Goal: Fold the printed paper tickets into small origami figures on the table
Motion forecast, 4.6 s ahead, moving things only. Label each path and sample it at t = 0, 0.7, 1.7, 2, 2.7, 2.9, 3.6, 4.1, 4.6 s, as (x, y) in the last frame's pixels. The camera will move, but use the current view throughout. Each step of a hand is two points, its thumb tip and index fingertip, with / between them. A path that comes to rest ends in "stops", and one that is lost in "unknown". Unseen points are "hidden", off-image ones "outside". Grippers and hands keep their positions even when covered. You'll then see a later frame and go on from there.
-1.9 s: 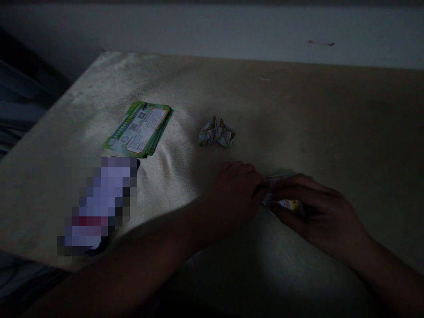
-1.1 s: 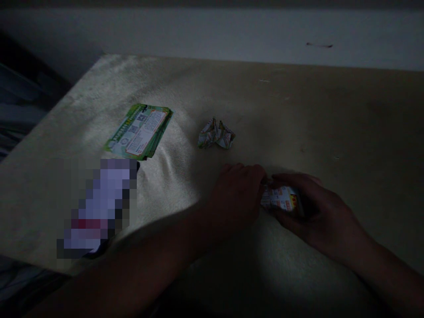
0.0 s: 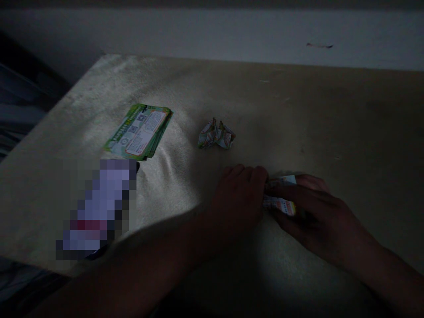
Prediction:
printed paper ticket being folded: (279, 195) (279, 195) (276, 194) (274, 194) (275, 194) (274, 194) (278, 191) (297, 217) (298, 219)
left hand: (263, 187)/(263, 187) (267, 200)/(266, 193) (268, 209)/(266, 191) (252, 193)/(250, 192) (254, 196)/(251, 190) (266, 207)/(255, 189) (276, 194)/(270, 190) (268, 205)/(285, 199) (276, 217)/(293, 207)
right hand: (278, 207)/(269, 198) (279, 209)/(265, 190) (277, 207)/(264, 193) (272, 211)/(266, 193) (272, 210)/(267, 193) (273, 210)/(267, 193) (286, 199)/(285, 194) (303, 211)/(304, 199) (309, 210)/(304, 211)

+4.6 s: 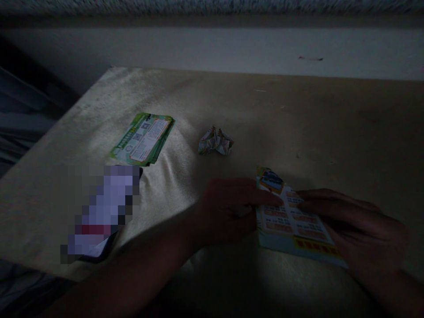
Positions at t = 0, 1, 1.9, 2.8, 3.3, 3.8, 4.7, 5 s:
printed paper ticket being folded: (291, 221) (281, 182) (276, 180) (285, 174) (281, 184) (284, 188) (289, 207) (291, 209)
left hand: (271, 218)/(286, 209) (274, 188)/(254, 196) (283, 200)/(255, 177) (267, 188)/(245, 159) (274, 186)/(272, 188) (276, 190)/(275, 192) (282, 205)/(280, 214) (283, 209)/(282, 216)
right hand: (302, 213)/(297, 213) (297, 194)/(299, 203) (289, 198)/(290, 211) (301, 195)/(299, 205) (287, 199)/(285, 205) (286, 196)/(289, 214) (284, 199)/(283, 205) (282, 198)/(282, 207)

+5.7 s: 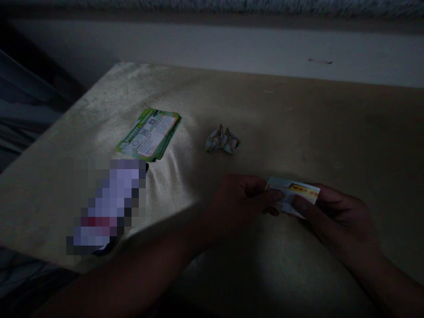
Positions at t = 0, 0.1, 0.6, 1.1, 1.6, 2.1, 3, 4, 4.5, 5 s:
printed paper ticket being folded: (292, 195) (293, 194) (291, 197) (293, 203) (294, 202) (296, 204) (301, 207) (305, 193) (305, 191) (304, 195)
left hand: (284, 196)/(282, 201) (285, 194)/(282, 199) (285, 198)/(283, 205) (288, 200)/(287, 202) (293, 206)/(284, 207) (293, 209)/(284, 211) (294, 207)/(285, 216) (293, 199)/(289, 212) (293, 198)/(291, 212) (293, 198)/(301, 213)
right hand: (291, 199)/(289, 198) (290, 199)/(292, 195) (291, 201)/(292, 196) (289, 204)/(289, 201) (295, 206)/(295, 205) (293, 209)/(295, 209) (291, 219)/(283, 215) (285, 214)/(290, 211) (294, 209)/(296, 219) (322, 205)/(301, 212)

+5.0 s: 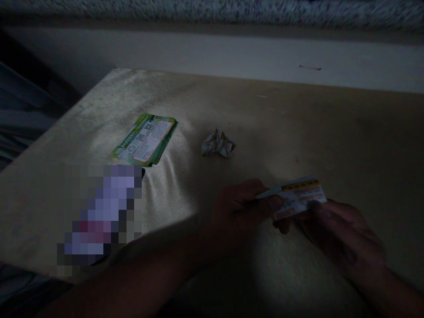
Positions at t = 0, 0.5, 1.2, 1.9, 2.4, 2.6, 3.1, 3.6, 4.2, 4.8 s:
printed paper ticket being folded: (295, 197) (294, 199) (295, 197) (294, 197) (292, 198) (288, 199) (287, 213) (280, 210) (273, 195) (270, 198)
left hand: (285, 201)/(294, 215) (285, 205)/(291, 213) (283, 201)/(286, 211) (282, 201)/(280, 211) (282, 201)/(279, 208) (280, 200)/(278, 204) (282, 212)/(285, 214) (280, 220)/(284, 221) (261, 212)/(269, 213) (258, 211)/(263, 210)
right hand: (313, 206)/(293, 214) (311, 210)/(299, 222) (291, 211)/(286, 226) (271, 225)/(276, 225) (290, 220)/(286, 213) (318, 197)/(300, 200) (287, 215)/(289, 212) (288, 205)/(295, 203) (279, 201)/(276, 193) (275, 208)/(272, 196)

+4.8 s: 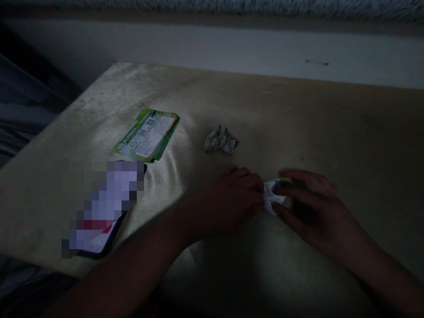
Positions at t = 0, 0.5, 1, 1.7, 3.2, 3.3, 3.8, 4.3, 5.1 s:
left hand: (261, 209)/(267, 208) (266, 199)/(261, 196) (268, 191)/(261, 190) (266, 191)/(260, 192) (264, 192)/(258, 193) (264, 192)/(258, 192) stops

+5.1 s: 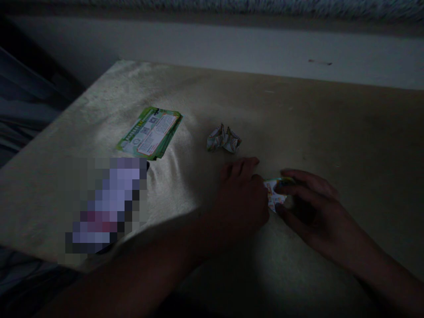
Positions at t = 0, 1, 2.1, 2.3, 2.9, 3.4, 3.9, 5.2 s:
printed paper ticket being folded: (276, 194) (277, 194) (277, 193) (276, 193) (275, 192) (270, 191) (269, 192) (266, 176)
left hand: (265, 190)/(260, 188) (266, 190)/(260, 189) (269, 199)/(266, 194) (271, 200)/(265, 193) (276, 213)/(265, 197) (252, 192)/(252, 191) (255, 189)/(255, 182) (264, 185)/(263, 175)
right hand: (282, 206)/(278, 194) (282, 206)/(278, 192) (283, 211)/(271, 192) (288, 211)/(270, 193) (284, 210)/(270, 192) (279, 209)/(269, 192) (275, 205)/(273, 184) (276, 188)/(276, 174)

